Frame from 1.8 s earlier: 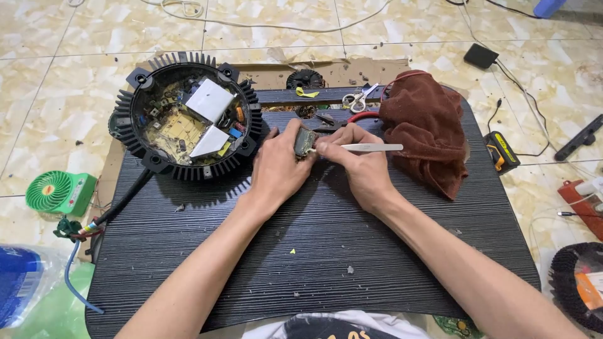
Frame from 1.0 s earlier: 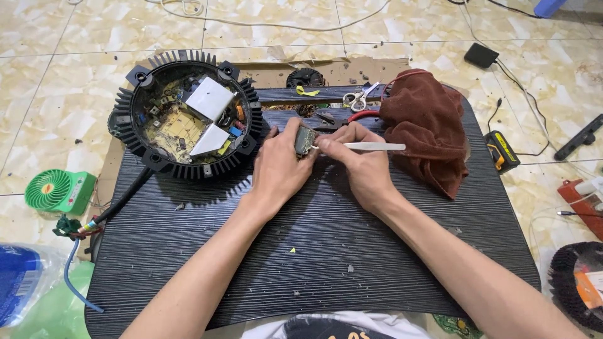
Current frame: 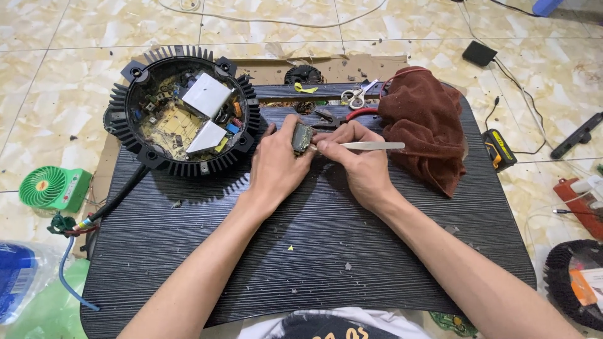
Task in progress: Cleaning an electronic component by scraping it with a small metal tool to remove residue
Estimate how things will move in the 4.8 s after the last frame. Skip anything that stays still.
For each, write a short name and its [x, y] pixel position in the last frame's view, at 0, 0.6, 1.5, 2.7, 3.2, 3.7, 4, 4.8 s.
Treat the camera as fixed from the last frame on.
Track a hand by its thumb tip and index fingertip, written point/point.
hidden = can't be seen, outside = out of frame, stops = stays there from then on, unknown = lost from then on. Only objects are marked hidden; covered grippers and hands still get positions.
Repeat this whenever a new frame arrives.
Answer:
metal tweezers: [361, 145] [355, 153] [361, 147] [356, 158] [354, 163] [355, 161] [361, 154] [354, 161]
right hand: [318, 145]/[334, 153] [307, 161]/[325, 159] [316, 144]/[331, 148] [307, 153]/[325, 161] [311, 152]/[325, 159] [312, 150]/[326, 158] [315, 144]/[330, 154] [309, 149]/[324, 157]

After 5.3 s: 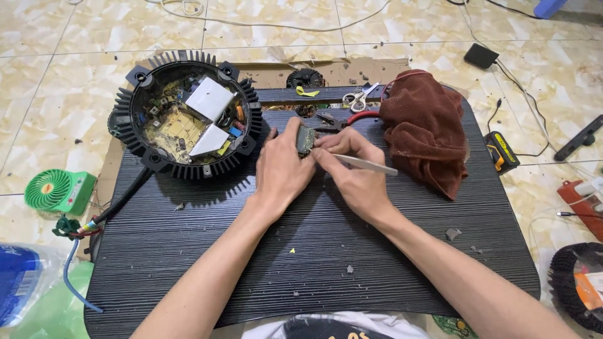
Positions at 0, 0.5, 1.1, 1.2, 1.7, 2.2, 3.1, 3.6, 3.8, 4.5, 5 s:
metal tweezers: [357, 162] [358, 161] [359, 160] [360, 159] [362, 152] [363, 148] stops

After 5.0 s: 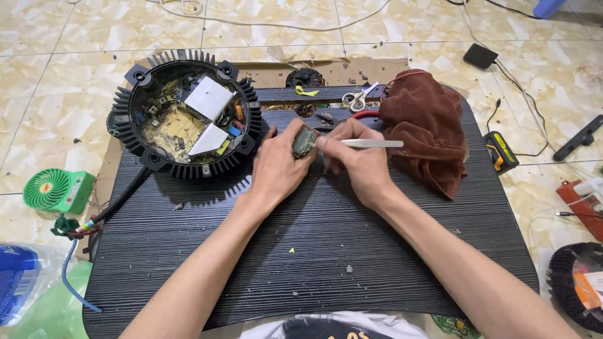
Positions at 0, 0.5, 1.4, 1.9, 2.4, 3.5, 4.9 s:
right hand: [316, 141]/[334, 154] [312, 146]/[328, 154] [312, 144]/[327, 154] [310, 147]/[327, 157] [307, 150]/[327, 161] [321, 134]/[339, 143] [324, 130]/[339, 140]

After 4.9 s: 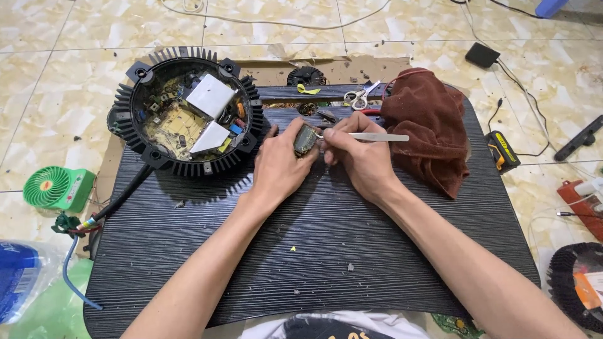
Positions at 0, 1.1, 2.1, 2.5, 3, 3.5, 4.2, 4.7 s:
small dark gray electronic component: [305, 139] [306, 141] [339, 136] [338, 143] [336, 143] [332, 144] [313, 127] [299, 119]
metal tweezers: [366, 137] [367, 136] [383, 176] [377, 163] [378, 169] [368, 176] [382, 155] [357, 174]
left hand: [317, 144]/[314, 130] [317, 147]/[315, 131] [342, 147]/[342, 125] [345, 153]/[347, 131] [348, 156]/[349, 130] [344, 155]/[347, 128] [334, 130]/[328, 113] [312, 117]/[310, 101]
right hand: [326, 128]/[340, 139] [328, 127]/[337, 134] [357, 145]/[352, 147] [366, 131]/[354, 131] [358, 133]/[345, 137] [346, 146]/[335, 148] [371, 132]/[366, 122] [332, 155]/[323, 138]

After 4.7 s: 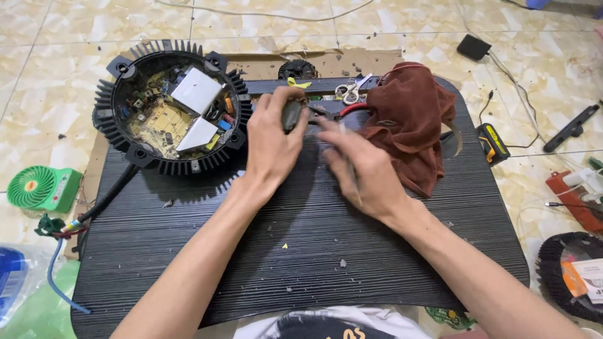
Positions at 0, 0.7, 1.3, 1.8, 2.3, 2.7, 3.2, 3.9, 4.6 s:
small dark gray electronic component: [292, 114] [281, 148] [267, 152] [259, 161] [266, 155] [265, 156] [261, 156] [268, 154] [268, 153]
metal tweezers: [351, 169] [359, 153] [350, 227] [326, 114] [348, 138] [349, 105] [333, 94] [325, 142] [323, 156]
brown cloth: [409, 124] [422, 122] [420, 127] stops
red-handled pliers: [339, 115] [352, 111] [367, 116] stops
left hand: [306, 112]/[303, 96] [295, 146]/[298, 138] [287, 147]/[288, 138] [280, 140]/[280, 140] [285, 145]/[288, 144] [284, 146]/[287, 145] [279, 144]/[282, 143] [287, 149]/[288, 144] [287, 144]/[293, 142]
right hand: [326, 151]/[317, 133] [347, 130]/[346, 119] [330, 255]/[322, 273] [297, 111]/[281, 113] [312, 116]/[307, 138] [319, 69]/[310, 86] [305, 63]/[300, 68] [294, 122]/[282, 100] [297, 134]/[290, 107]

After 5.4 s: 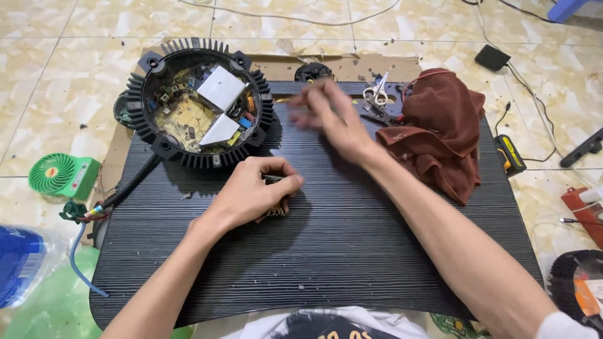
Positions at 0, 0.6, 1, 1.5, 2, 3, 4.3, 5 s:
small dark gray electronic component: [275, 186] [284, 184] [309, 144] [316, 139] stops
metal tweezers: [334, 108] [343, 91] [388, 143] [375, 155] [367, 155] [366, 159] [357, 170] [362, 166]
left hand: [298, 182]/[295, 192] [300, 190]/[303, 187] [321, 155]/[326, 113] [330, 155]/[328, 115] [331, 149]/[327, 122] stops
right hand: [310, 88]/[301, 91] [331, 70]/[330, 60] [360, 116]/[350, 103] [330, 150]/[337, 139] [336, 139]/[345, 141] [335, 139]/[341, 146] [323, 155]/[334, 160] [331, 150]/[338, 154]

